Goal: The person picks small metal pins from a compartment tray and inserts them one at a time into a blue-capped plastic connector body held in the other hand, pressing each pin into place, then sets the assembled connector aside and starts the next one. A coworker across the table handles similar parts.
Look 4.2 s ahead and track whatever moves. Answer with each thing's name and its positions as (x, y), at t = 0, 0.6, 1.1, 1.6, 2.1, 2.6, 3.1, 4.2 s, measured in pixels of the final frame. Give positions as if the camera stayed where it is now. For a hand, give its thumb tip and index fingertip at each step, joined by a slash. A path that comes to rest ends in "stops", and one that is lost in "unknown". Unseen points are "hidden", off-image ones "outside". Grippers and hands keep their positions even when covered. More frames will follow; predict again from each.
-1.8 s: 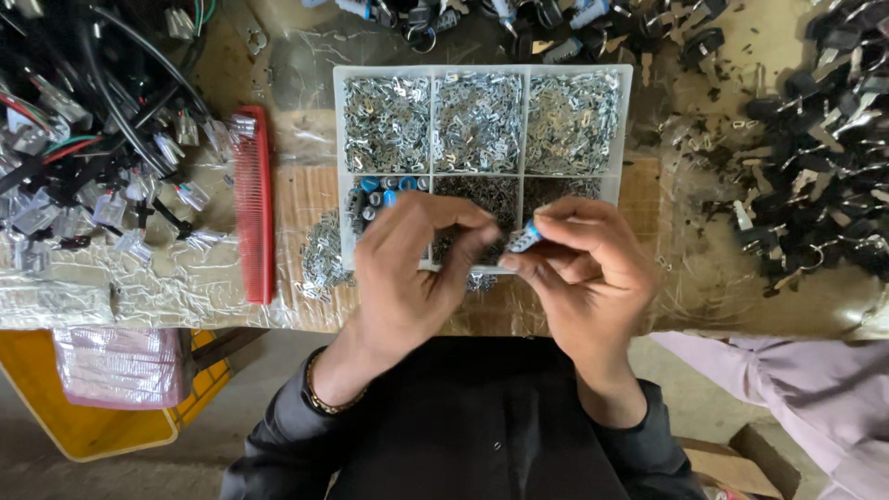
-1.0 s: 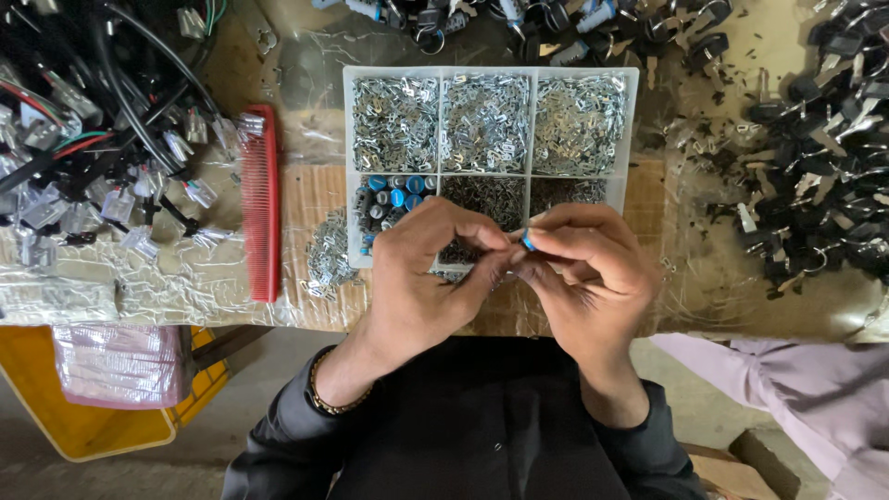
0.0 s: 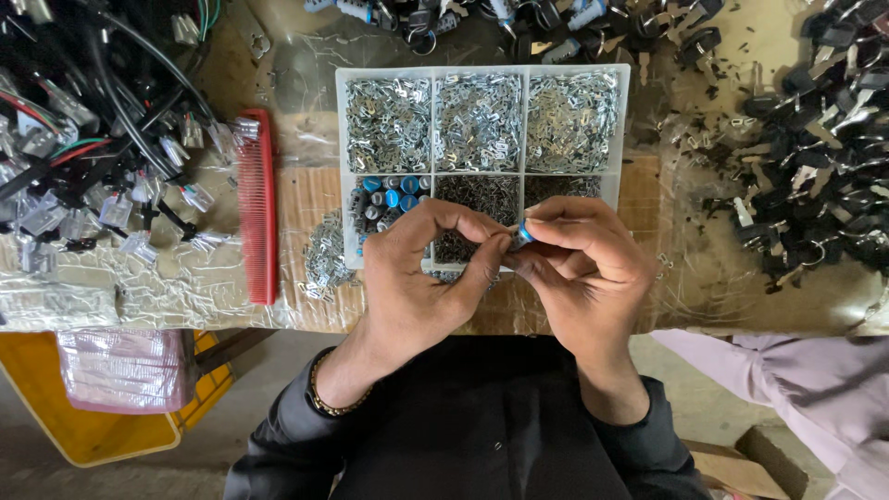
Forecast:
blue-capped grey slotted cylinder: (520, 237) (522, 228) (521, 238) (530, 219) (519, 235) (508, 216) (628, 322) (566, 317)
left hand: (497, 241)/(479, 234) (489, 227)/(484, 220) (497, 237)/(484, 235) (479, 219)/(479, 200) (494, 231)/(477, 224) (457, 231)/(463, 216) (666, 213)/(779, 164) (793, 177)/(821, 147)
right hand: (517, 252)/(534, 226) (514, 242)/(538, 212) (513, 246)/(536, 235) (520, 237)/(544, 199) (513, 245)/(535, 224) (504, 237)/(529, 186) (612, 347)/(639, 315) (553, 331)/(575, 303)

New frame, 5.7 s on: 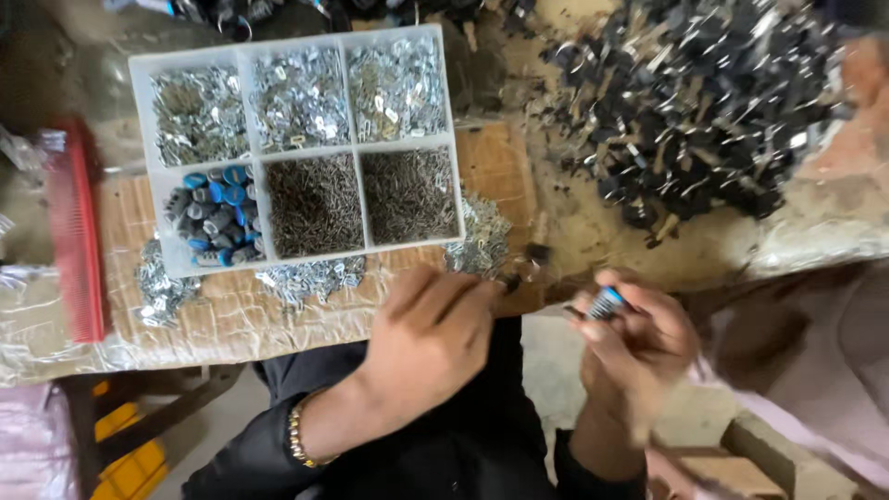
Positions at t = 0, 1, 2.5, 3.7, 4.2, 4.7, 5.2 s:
blue-capped grey slotted cylinder: (603, 304) (376, 383) (398, 374) (343, 391) (388, 389) (449, 372) (410, 376)
pair of black-headed keys on a ring: (526, 267) (507, 272) stops
left hand: (486, 298)/(498, 287) (101, 422)/(94, 412) (360, 374)/(350, 358) (295, 374)/(269, 340) (226, 327)/(219, 318) (380, 366)/(377, 356) (386, 370)/(382, 359)
right hand: (587, 330)/(629, 293) (379, 405)/(373, 363) (397, 394)/(400, 353) (348, 407)/(335, 363) (399, 408)/(390, 362) (448, 389)/(454, 352) (411, 402)/(414, 360)

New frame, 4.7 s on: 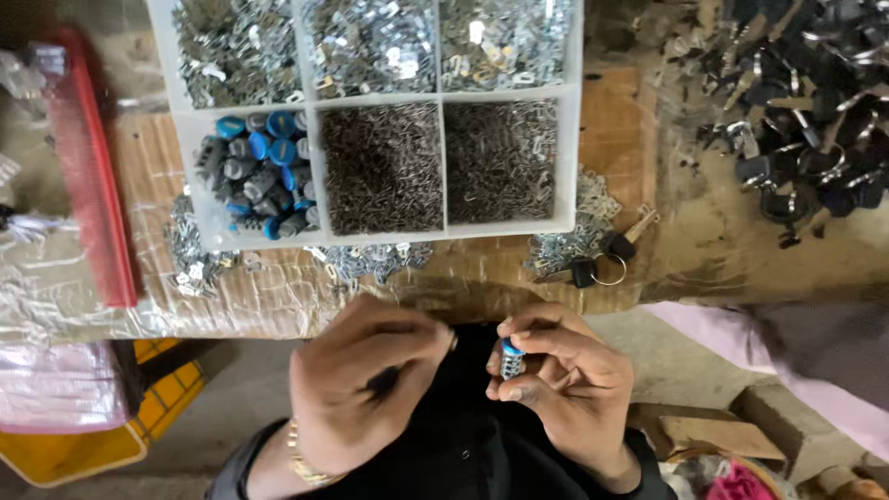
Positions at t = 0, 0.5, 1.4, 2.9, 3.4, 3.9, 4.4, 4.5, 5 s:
blue-capped grey slotted cylinder: (511, 358) (469, 361) (595, 396) (398, 376) (445, 358) (428, 419) (453, 363) (446, 361) (458, 361)
left hand: (438, 350)/(437, 343) (450, 361)/(453, 357) (511, 333)/(506, 284) (340, 362)/(311, 350) (321, 344)/(322, 321) (414, 436)/(422, 390) (354, 342)/(343, 317) (335, 336)/(340, 292) (430, 390)/(410, 381)
right hand: (508, 376)/(519, 339) (467, 387)/(475, 345) (590, 419)/(601, 376) (406, 398)/(400, 349) (450, 380)/(452, 321) (431, 442)/(421, 403) (456, 387)/(457, 332) (449, 387)/(448, 332) (457, 381)/(461, 335)

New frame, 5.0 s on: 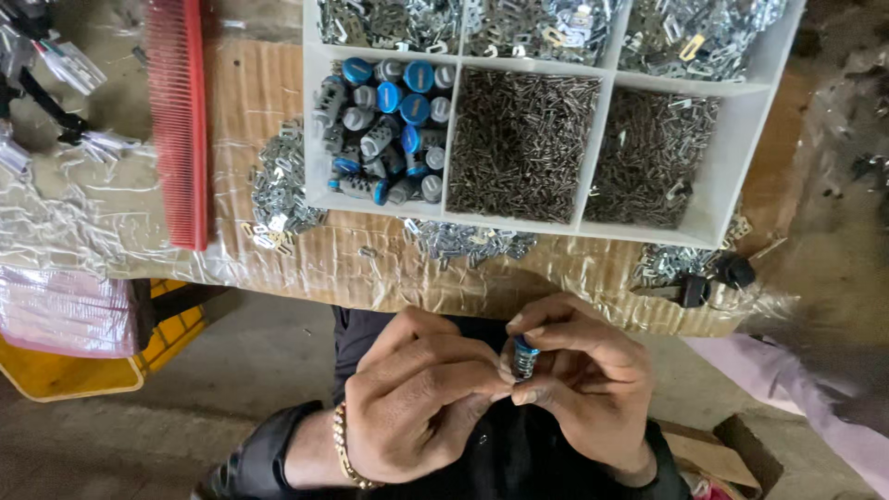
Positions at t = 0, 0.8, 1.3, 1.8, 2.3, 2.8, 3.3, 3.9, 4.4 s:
blue-capped grey slotted cylinder: (524, 358) (504, 352) (530, 347) (708, 369) hidden hidden hidden hidden hidden
pair of black-headed keys on a ring: (715, 283) (715, 283) (715, 283) (731, 266) hidden hidden hidden hidden hidden
left hand: (499, 386)/(488, 376) (384, 332)/(390, 304) (497, 383)/(512, 364) (627, 302)/(681, 265) (387, 196)/(388, 181) (364, 154)/(363, 129) (349, 119)/(344, 74) (401, 170)/(404, 120) (508, 150)/(510, 126)
right hand: (518, 379)/(532, 333) (500, 379)/(516, 319) (530, 366)/(541, 325) (722, 374)/(725, 344) (502, 317)/(493, 298) (518, 329)/(497, 304) (583, 350)/(574, 320) (638, 98)/(644, 22) (615, 135)/(617, 92)

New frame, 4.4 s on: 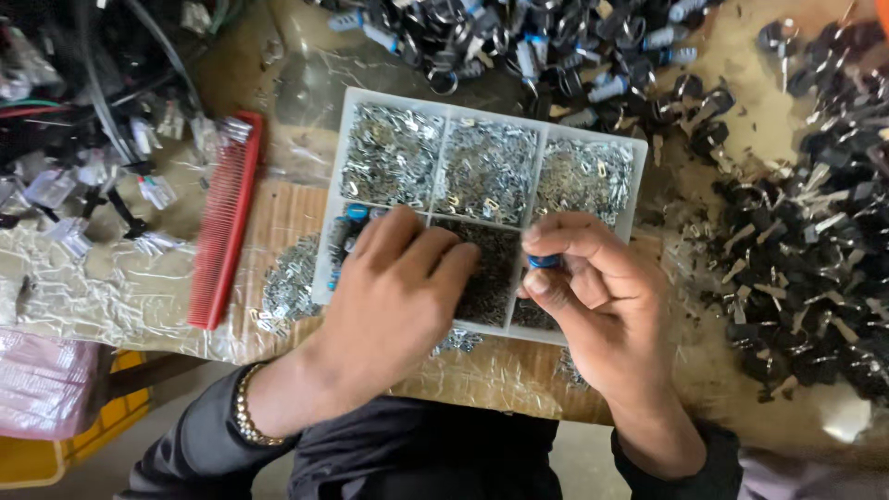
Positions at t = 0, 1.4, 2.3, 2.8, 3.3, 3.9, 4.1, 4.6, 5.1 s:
blue-capped grey slotted cylinder: (542, 264) (519, 294) (517, 290) (527, 272) (529, 273) (521, 282) (520, 286) stops
left hand: (460, 277)/(461, 262) (502, 293)/(498, 274) (490, 298)/(494, 281) (492, 280)/(485, 265) (489, 279)/(483, 264) (491, 295)/(495, 279) (494, 301)/(489, 280) (490, 292)/(478, 268) (497, 300)/(480, 290)
right hand: (536, 273)/(535, 246) (528, 304)/(536, 277) (522, 297)/(532, 273) (523, 291)/(546, 250) (526, 294)/(547, 255) (528, 296)/(542, 265) (521, 303)/(538, 269) (515, 308)/(533, 282) (511, 313)/(530, 284)

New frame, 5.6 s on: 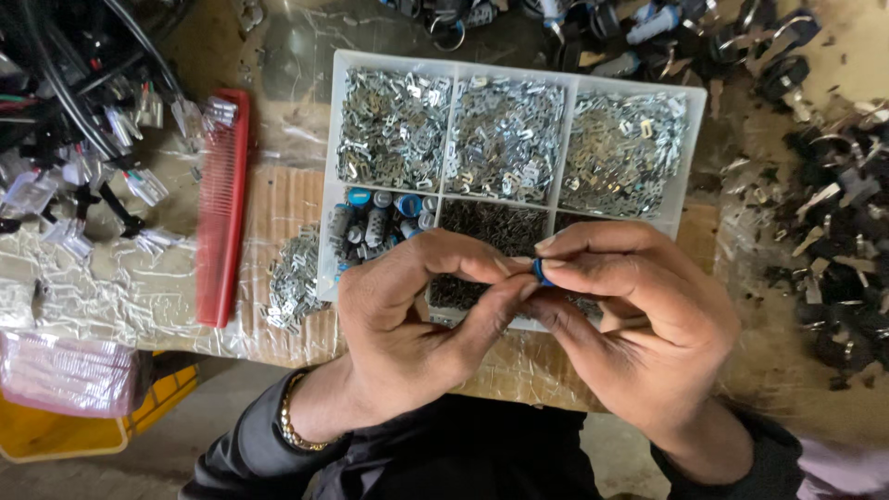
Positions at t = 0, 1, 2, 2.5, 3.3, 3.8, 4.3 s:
blue-capped grey slotted cylinder: (540, 274) (538, 274) (544, 259) (529, 274) (551, 254) stops
left hand: (519, 282)/(494, 264) (513, 282)/(493, 257) (508, 278)/(496, 255) (502, 283)/(486, 264) (497, 250)/(504, 229) (496, 263)/(507, 240) (520, 278)/(514, 257)
right hand: (537, 295)/(559, 266) (542, 288)/(556, 258) (548, 274)/(565, 235) (547, 277)/(548, 260) (549, 276)/(568, 225) (553, 273)/(570, 230) (554, 274)/(569, 233)

